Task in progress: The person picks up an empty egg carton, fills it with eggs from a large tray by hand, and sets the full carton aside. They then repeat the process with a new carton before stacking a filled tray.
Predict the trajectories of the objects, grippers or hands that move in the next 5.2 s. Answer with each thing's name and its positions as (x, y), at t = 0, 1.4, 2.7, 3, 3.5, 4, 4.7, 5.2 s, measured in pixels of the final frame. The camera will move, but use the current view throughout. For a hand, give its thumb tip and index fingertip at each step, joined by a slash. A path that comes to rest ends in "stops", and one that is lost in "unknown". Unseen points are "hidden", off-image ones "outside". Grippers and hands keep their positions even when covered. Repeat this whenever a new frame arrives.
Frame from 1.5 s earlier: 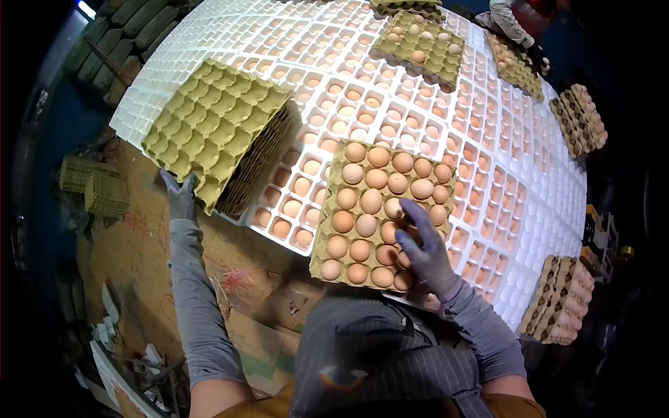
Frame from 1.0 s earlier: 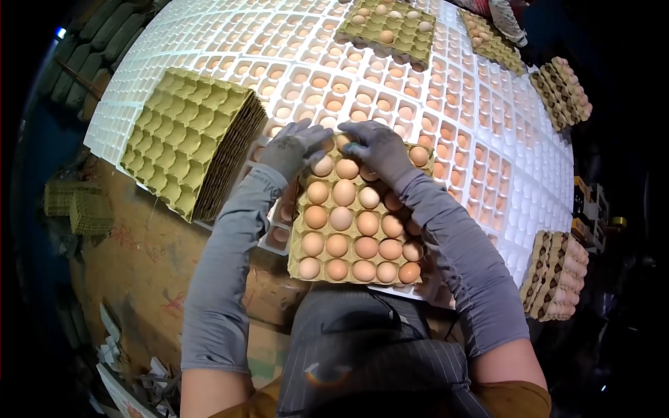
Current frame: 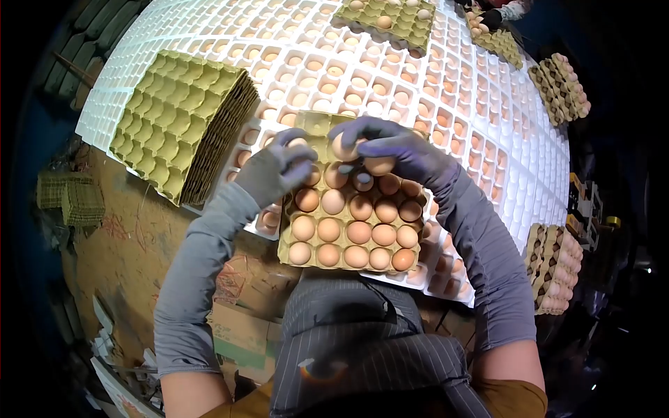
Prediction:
brown egg: hidden hidden (433, 140) (441, 119) (449, 140) hidden hidden hidden
brown egg: (396, 143) (396, 143) (396, 143) (396, 143) (433, 112) hidden hidden hidden
left hand: (306, 166)/(313, 155) (486, 125)/(488, 115) (372, 161)/(370, 141) (372, 140)/(383, 118) (369, 158)/(364, 132) (389, 160)/(393, 150) (523, 158)/(512, 164) (524, 157)/(531, 148)
right hand: (360, 146)/(346, 145) (506, 142)/(510, 131) (434, 154)/(435, 133) (458, 111)/(441, 107) (448, 119)/(430, 109) (413, 167)/(419, 151) (556, 195)/(545, 188) (536, 156)/(534, 150)

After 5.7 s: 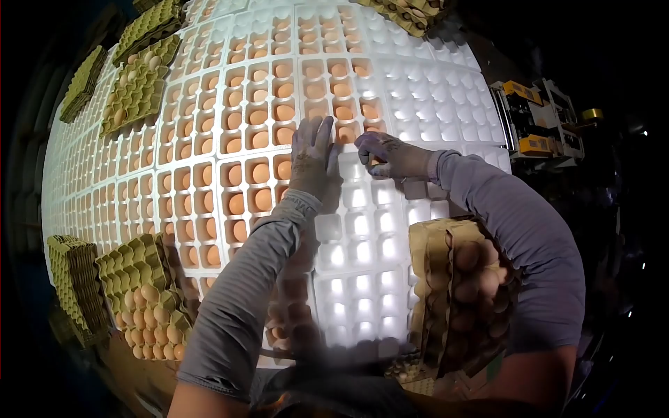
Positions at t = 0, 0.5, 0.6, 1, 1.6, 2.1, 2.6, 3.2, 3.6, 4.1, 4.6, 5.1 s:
pale egg: hidden (128, 317) (128, 317) (128, 317) (128, 317) (120, 317) (237, 287) hidden hidden hidden hidden hidden
left hand: (331, 149)/(329, 119) (192, 350)/(187, 341) (134, 332)/(125, 318) (128, 309)/(121, 292) (107, 323)/(109, 315) (124, 327)/(116, 309) (230, 295)/(234, 275) (337, 235)/(332, 211) (378, 222)/(379, 202) (190, 369)/(182, 359) (132, 319)/(120, 301) (141, 325)/(135, 312)
right hand: (368, 172)/(366, 158) (193, 308)/(181, 290) (153, 313)/(140, 295) (121, 299)/(126, 290) (164, 325)/(151, 304) (164, 328)/(168, 329) (324, 340)/(326, 312) (352, 196)/(342, 192) (350, 156)/(328, 135) (191, 353)/(175, 335) (152, 323)/(135, 305) (179, 341)/(174, 321)

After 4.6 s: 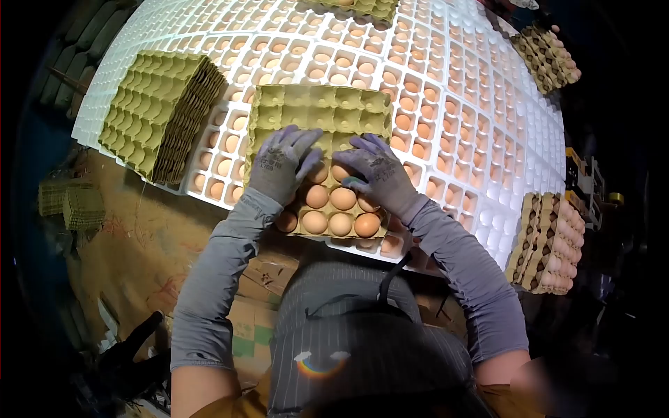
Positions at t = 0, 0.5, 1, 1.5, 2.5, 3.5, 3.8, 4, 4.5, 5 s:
brown egg: (257, 221) (257, 221) (257, 221) (257, 221) (257, 221) (257, 221) (257, 221) (257, 221) (257, 221) (225, 215)
brown egg: hidden hidden hidden hidden (343, 199) (343, 199) (343, 199) (343, 199) (343, 199) (384, 180)
left hand: (319, 163)/(320, 134) (318, 178)/(323, 159) (263, 207)/(260, 177) (272, 192)/(281, 179) (496, 198)/(496, 182) (491, 224)/(500, 201) (462, 253)/(472, 227) (445, 265)/(454, 241) (258, 233)/(256, 207) (215, 216)/(217, 196)
right hand: (345, 179)/(338, 149) (370, 211)/(378, 187) (369, 205)/(375, 187) (322, 206)/(323, 186) (519, 205)/(526, 197) (519, 201)/(529, 191) (520, 185)/(529, 178) (509, 203)/(512, 194) (377, 237)/(378, 212) (395, 187)/(391, 159)

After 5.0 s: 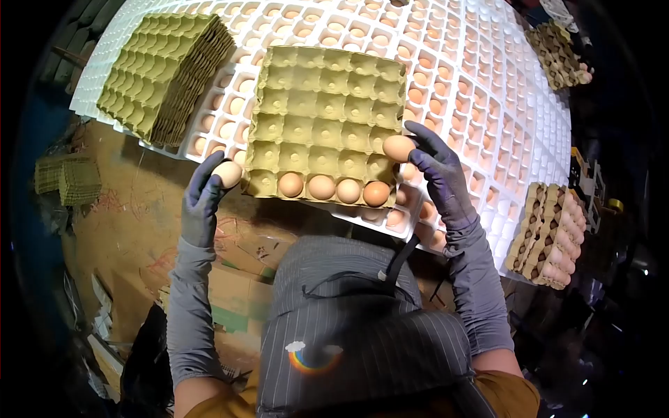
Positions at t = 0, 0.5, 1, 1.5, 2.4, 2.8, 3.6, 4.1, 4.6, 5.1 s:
green pulp egg tray: (327, 122) (327, 122) (327, 122) (327, 122) (327, 122) (327, 122) (327, 122) (327, 122) (328, 117) (166, 32)
brown egg: (227, 175) (238, 185) (251, 196) (271, 227) hidden hidden hidden hidden hidden hidden
brown egg: (291, 185) (293, 184) (269, 166) (279, 197) hidden hidden hidden hidden hidden hidden
brown egg: (398, 147) (354, 162) (354, 162) (354, 162) (354, 162) (354, 162) (390, 49) outside stops
left hand: (216, 175)/(219, 155) (296, 197)/(292, 168) (257, 163)/(268, 169) (251, 187)/(288, 193) (490, 237)/(503, 221) (479, 243)/(494, 223) (296, 119)/(275, 85) (296, 118)/(276, 82) (279, 118)/(256, 83) (128, 104)/(101, 101)
right hand: (411, 154)/(408, 126) (373, 205)/(372, 181) (345, 208)/(356, 181) (335, 203)/(335, 176) (505, 230)/(512, 223) (509, 201)/(512, 193) (405, 43)/(395, 37) outside (388, 143)/(408, 122) (361, 36)/outside

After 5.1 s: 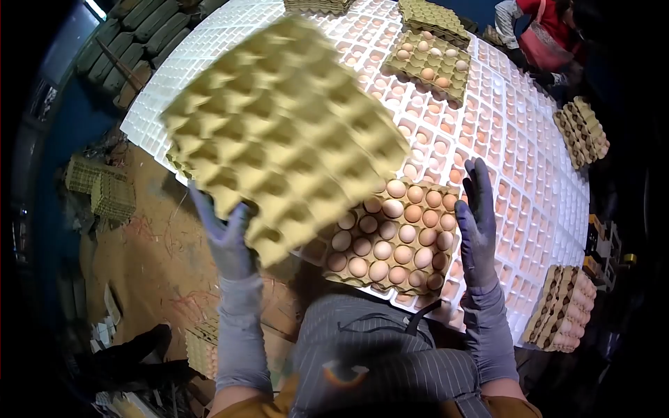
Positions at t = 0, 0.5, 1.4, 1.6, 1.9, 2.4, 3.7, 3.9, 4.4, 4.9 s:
green pulp egg tray: (282, 136) (250, 141) stops
pulp tray of brown eggs: (395, 235) (395, 233) (529, 270) (590, 322) (589, 330) (561, 305) (563, 297) (537, 286) (483, 278) (480, 277)
pale egg: hidden (390, 207) hidden hidden hidden hidden hidden hidden (472, 248) (495, 256)
left hand: (245, 203)/(200, 179) (217, 170)/(182, 157) (466, 235)/(468, 213) (566, 284)/(571, 269) (577, 305)/(572, 294) (531, 309)/(528, 298) (524, 277)/(526, 264) (498, 268)/(496, 252) (422, 247)/(420, 233) (455, 224)/(466, 199)
right hand: (457, 202)/(480, 160) (451, 259)/(463, 245) (555, 299)/(557, 281) (598, 338)/(600, 323) (596, 341)/(599, 329) (566, 330)/(565, 322) (576, 325)/(571, 316) (558, 300)/(549, 291) (531, 276)/(521, 267) (481, 229)/(480, 204)

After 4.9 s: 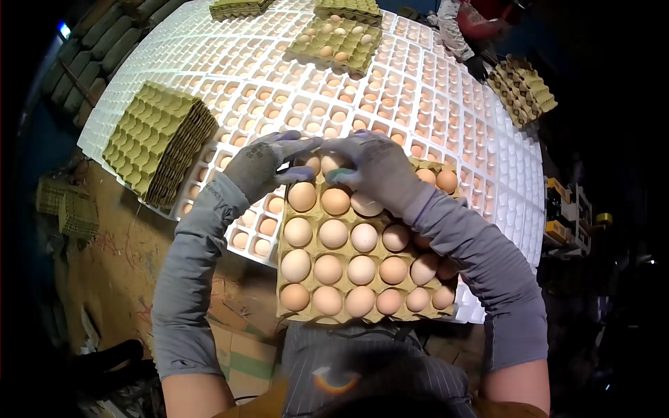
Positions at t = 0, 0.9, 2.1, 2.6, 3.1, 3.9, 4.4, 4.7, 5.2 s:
pale egg: (366, 203) (366, 203) (366, 203) (366, 203) (366, 203) (366, 203) (374, 182) (441, 254) (485, 308)
brown egg: hidden (398, 176) (398, 176) (398, 176) (398, 176) (398, 176) (403, 173) (503, 191) hidden
left hand: (306, 170)/(317, 143) (291, 238)/(298, 208) (442, 316)/(440, 301) (468, 299)/(470, 281) (476, 328)/(492, 314) (332, 140)/(343, 131) (380, 196)/(392, 170) (394, 212)/(399, 192) (488, 334)/(496, 313)
right hand: (334, 170)/(331, 144) (346, 237)/(349, 216) (471, 321)/(475, 308) (484, 297)/(486, 293) (492, 286)/(500, 274) (427, 188)/(427, 165) (413, 177)/(411, 160) (521, 193)/(489, 184) (514, 310)/(513, 306)

